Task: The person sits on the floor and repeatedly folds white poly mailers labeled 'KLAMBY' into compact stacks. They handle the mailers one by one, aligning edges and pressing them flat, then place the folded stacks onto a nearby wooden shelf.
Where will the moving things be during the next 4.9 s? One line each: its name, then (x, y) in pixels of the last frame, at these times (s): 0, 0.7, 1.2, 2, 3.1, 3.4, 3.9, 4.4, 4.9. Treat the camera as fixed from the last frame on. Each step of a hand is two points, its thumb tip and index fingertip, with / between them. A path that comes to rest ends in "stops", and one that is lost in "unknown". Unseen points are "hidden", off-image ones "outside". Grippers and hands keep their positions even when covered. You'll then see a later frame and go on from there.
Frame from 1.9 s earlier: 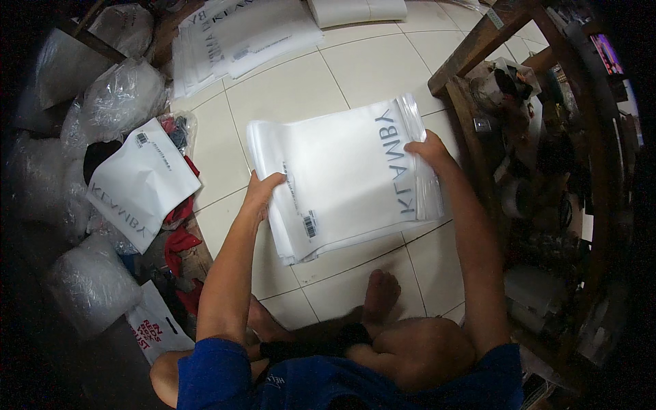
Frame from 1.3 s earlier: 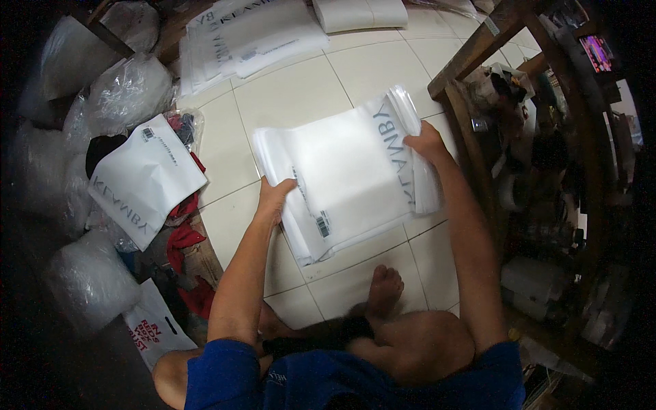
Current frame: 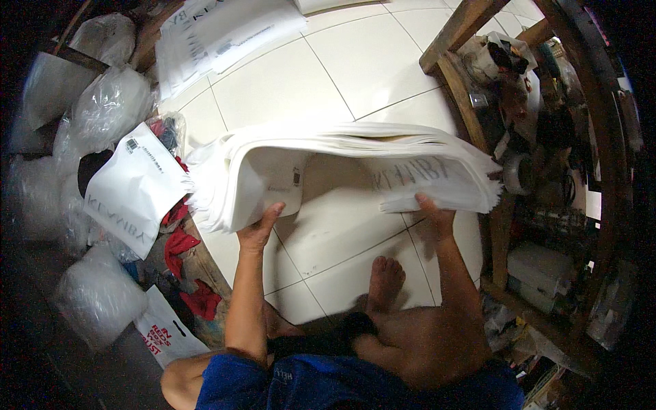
first bundle of white KLAMBY mailers: (338, 152) (342, 152) (338, 166) (309, 186) (284, 200) (289, 198) (285, 140) (305, 155) (309, 155)
left hand: (275, 204)/(250, 187) (275, 199)/(256, 189) (252, 174)/(247, 163) (270, 185)/(264, 172) (280, 184)/(257, 181) (280, 186)/(248, 179) (297, 201)/(232, 167) (326, 216)/(289, 179) (326, 207)/(298, 170)
right hand: (422, 187)/(439, 170) (419, 187)/(437, 171) (428, 142)/(433, 131) (333, 167)/(360, 140) (289, 232)/(289, 192) (294, 177)/(312, 162) (301, 201)/(331, 132) (300, 203)/(313, 179) (319, 214)/(345, 136)

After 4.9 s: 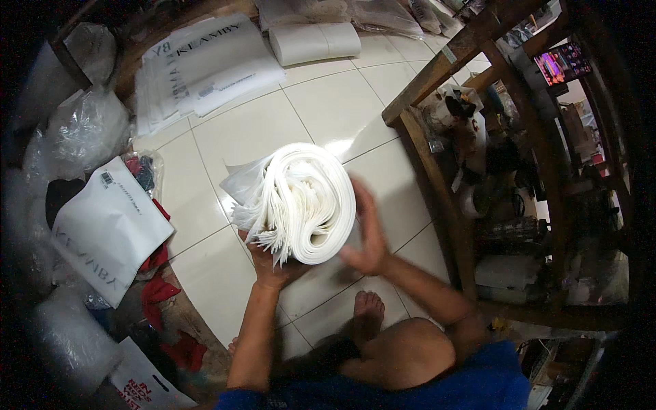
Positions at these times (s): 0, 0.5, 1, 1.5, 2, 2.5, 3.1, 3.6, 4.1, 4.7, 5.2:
first bundle of white KLAMBY mailers: (297, 203) (311, 182) (283, 201) (258, 201) (264, 196) (254, 198) (240, 196) (229, 206) (255, 200) (288, 186) (293, 180)
left hand: (313, 250)/(289, 216) (305, 257)/(281, 220) (303, 247)/(278, 210) (293, 248)/(272, 216) (281, 241)/(269, 216) (294, 248)/(276, 223) (263, 231)/(247, 211) (259, 239)/(246, 219) (285, 236)/(274, 212) (292, 233)/(284, 205) (291, 238)/(281, 201)
right hand: (327, 252)/(347, 185) (240, 300)/(190, 207) (265, 232)/(247, 121) (230, 260)/(203, 136) (309, 257)/(333, 191) (263, 249)/(283, 211) (475, 162)/(476, 163) (461, 141)/(464, 145) (477, 144)/(479, 148) (394, 198)/(399, 197) (382, 205)/(386, 189)

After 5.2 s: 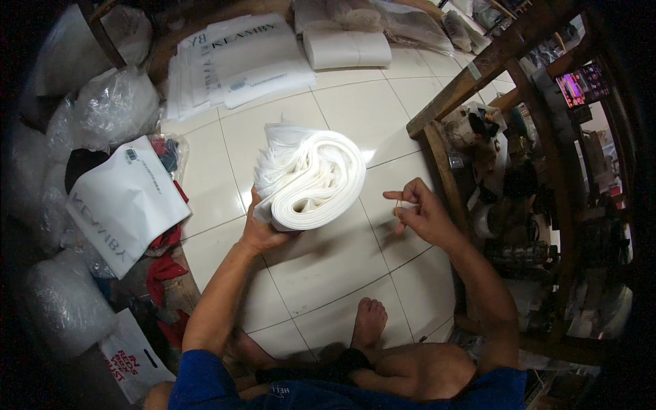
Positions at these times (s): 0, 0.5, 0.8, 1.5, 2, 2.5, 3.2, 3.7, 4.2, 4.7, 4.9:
first bundle of white KLAMBY mailers: (311, 179) (313, 181) (269, 166) (291, 223) (307, 192) (342, 200) (352, 185) (373, 117) (349, 14) (327, 17) (332, 18)
yellow rubber band: (407, 206) (364, 145) (325, 179) hidden hidden (286, 230) (338, 217) (361, 167) (391, 20) (357, 26) (361, 25)
left hand: (303, 235)/(297, 198) (294, 239)/(290, 198) (311, 236)/(305, 188) (342, 250)/(349, 211) (326, 244)/(324, 194) (326, 243)/(319, 187) (332, 214)/(324, 188) (308, 159)/(321, 163) (296, 200)/(284, 178) (299, 202)/(287, 180) (301, 201)/(289, 179)
right hand: (394, 212)/(400, 197) (374, 220)/(356, 145) (357, 239)/(317, 170) (325, 230)/(326, 203) (380, 234)/(372, 212) (298, 275)/(293, 249) (352, 224)/(356, 197) (390, 180)/(362, 177) (392, 36)/(380, 35) (358, 33)/(357, 41) (362, 33)/(360, 44)

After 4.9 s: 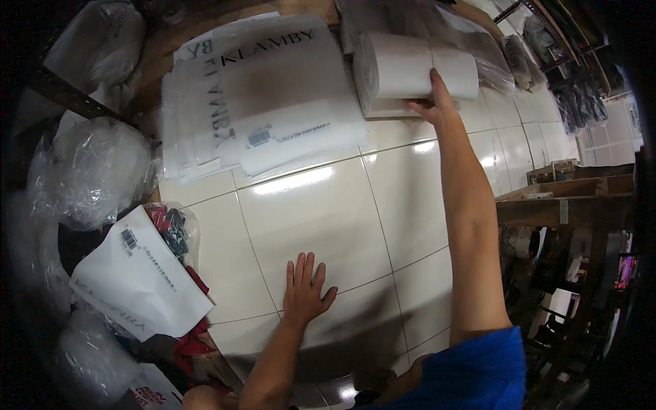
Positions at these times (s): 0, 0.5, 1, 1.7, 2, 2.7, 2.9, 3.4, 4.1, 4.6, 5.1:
first bundle of white KLAMBY mailers: (418, 68) (417, 77) (413, 64) (438, 110) (438, 110) hidden hidden hidden hidden hidden hidden
left hand: (334, 289)/(322, 265) (332, 288)/(320, 265) (328, 290)/(316, 266) (335, 283)/(323, 258) (319, 356)/(306, 340) unknown
right hand: (432, 69)/(423, 78) (429, 72)/(430, 87) (422, 63)/(414, 80) (365, 236)/(379, 196) (367, 227)/(368, 192) unknown

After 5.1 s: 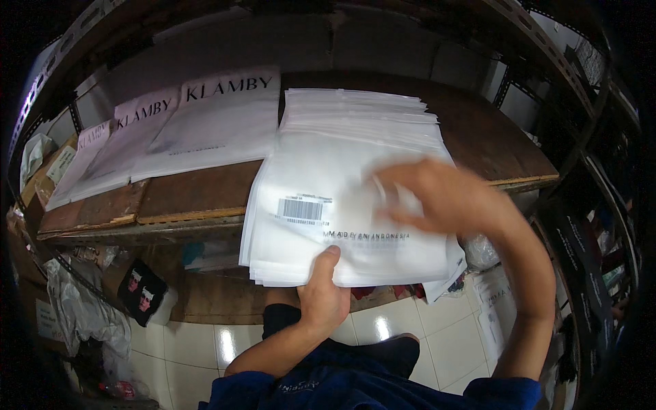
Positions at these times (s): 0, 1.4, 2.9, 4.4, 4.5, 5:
second bundle of white KLAMBY mailers: (348, 190) (335, 139) (241, 125) (335, 125) (413, 138) (546, 284)
left hand: (338, 246)/(333, 224) (284, 203)/(304, 207) (199, 175)/(193, 159) (273, 208)/(158, 149) (333, 256)/(228, 202) (431, 274)/(460, 281)
right hand: (392, 225)/(381, 197) (350, 75)/(357, 54) (235, 81)/(231, 61) (432, 88)/(420, 68) (527, 68)/(523, 53) unknown

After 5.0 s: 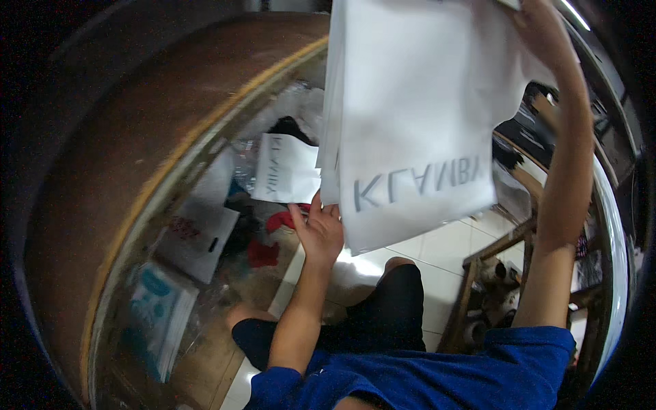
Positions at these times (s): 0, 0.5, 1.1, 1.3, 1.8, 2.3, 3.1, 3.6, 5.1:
second bundle of white KLAMBY mailers: (415, 118) (418, 155) (419, 232) (416, 236) (429, 255) (423, 248) (378, 274) (369, 277) (375, 258)
left hand: (288, 206)/(323, 185) (340, 200)/(365, 191) (365, 250)/(375, 248) (366, 257)/(361, 247) (364, 262)/(368, 256) (365, 259)/(364, 248) (351, 269)/(341, 258) (351, 273)/(343, 262) (374, 287)/(374, 266)
right hand: outside (477, 94)/(483, 96) (471, 206)/(465, 195) (457, 210)/(461, 209) (444, 216)/(447, 214) (460, 218)/(462, 217) (415, 282)/(420, 276) (399, 279)/(405, 276) (382, 262)/(395, 227)

